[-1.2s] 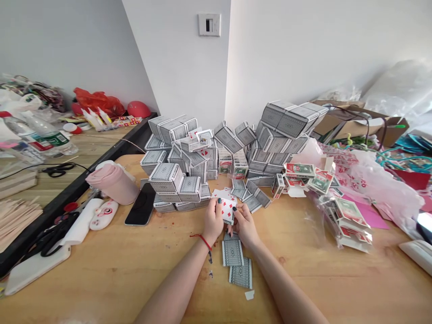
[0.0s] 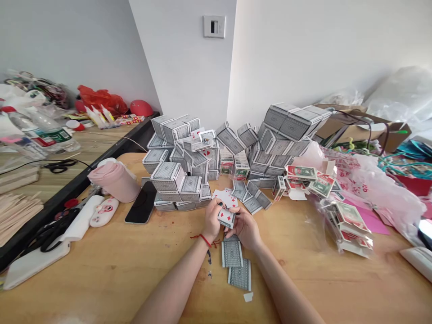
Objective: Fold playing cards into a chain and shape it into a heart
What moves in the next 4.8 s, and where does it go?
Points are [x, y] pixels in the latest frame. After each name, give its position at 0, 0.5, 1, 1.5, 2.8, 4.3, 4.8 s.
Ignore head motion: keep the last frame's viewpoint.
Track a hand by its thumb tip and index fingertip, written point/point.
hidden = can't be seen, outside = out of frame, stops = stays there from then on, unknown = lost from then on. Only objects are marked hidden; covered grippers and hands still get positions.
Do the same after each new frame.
folded grey-backed diamond playing cards: [226, 217] [229, 221] [230, 218] [229, 218] [232, 217] [236, 209] [234, 206]
left hand: [222, 207]/[223, 210] [227, 207]/[229, 210] [232, 207]/[234, 207] [231, 206]/[235, 207] [234, 208]/[238, 211] [230, 206]/[232, 200] [226, 202]/[228, 206]
right hand: [235, 214]/[231, 211] [233, 215]/[228, 217] [232, 212]/[227, 211] [231, 214]/[226, 210] [233, 216]/[230, 224] [243, 205]/[240, 211] [243, 204]/[240, 204]

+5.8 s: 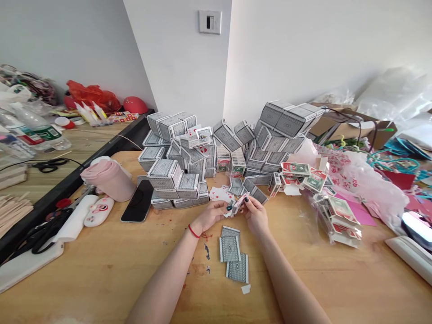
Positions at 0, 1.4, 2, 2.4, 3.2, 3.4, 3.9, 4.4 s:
left hand: [230, 209]/[229, 212] [230, 214]/[228, 218] [227, 215]/[226, 219] [228, 216]/[229, 219] [230, 204]/[231, 209] [230, 205]/[229, 210] [237, 215]/[232, 198] [239, 217]/[237, 197]
right hand: [247, 200]/[244, 199] [243, 200]/[241, 197] [236, 203]/[234, 196] [235, 205]/[232, 200] [235, 208]/[240, 196] [231, 213]/[237, 196] [241, 204]/[241, 192] [245, 206]/[243, 190]

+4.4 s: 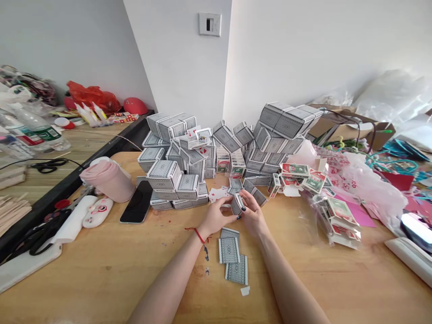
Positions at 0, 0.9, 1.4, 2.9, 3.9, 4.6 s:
left hand: [238, 218]/[237, 199] [229, 212]/[232, 197] [229, 212]/[233, 197] [228, 211]/[232, 196] [230, 211]/[231, 194] [231, 207]/[230, 210]
right hand: [244, 207]/[243, 191] [239, 204]/[234, 200] [239, 205]/[234, 203] [238, 206]/[236, 209] [236, 208]/[236, 208] [238, 203]/[235, 211]

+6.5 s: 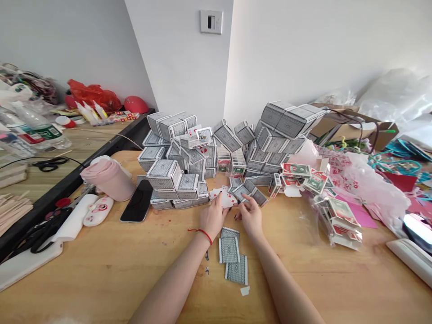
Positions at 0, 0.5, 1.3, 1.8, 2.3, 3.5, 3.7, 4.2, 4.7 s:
left hand: [228, 208]/[223, 194] [222, 204]/[225, 201] [224, 208]/[225, 199] [226, 204]/[227, 201] [226, 201]/[225, 198] [228, 202]/[225, 207] stops
right hand: [240, 202]/[242, 195] [238, 203]/[241, 198] [232, 214]/[237, 198] [236, 206]/[239, 210] [241, 201]/[243, 203] [240, 202]/[239, 195] [240, 202]/[237, 200] [238, 206]/[237, 200] [237, 205]/[236, 203]

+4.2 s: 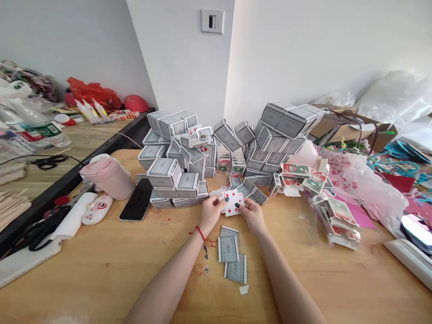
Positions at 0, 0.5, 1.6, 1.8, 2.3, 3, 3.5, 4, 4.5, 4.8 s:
right hand: [237, 205]/[237, 200] [236, 205]/[236, 203] [235, 206]/[233, 204] [235, 207]/[233, 205] [237, 207]/[236, 202] [236, 209]/[236, 205] stops

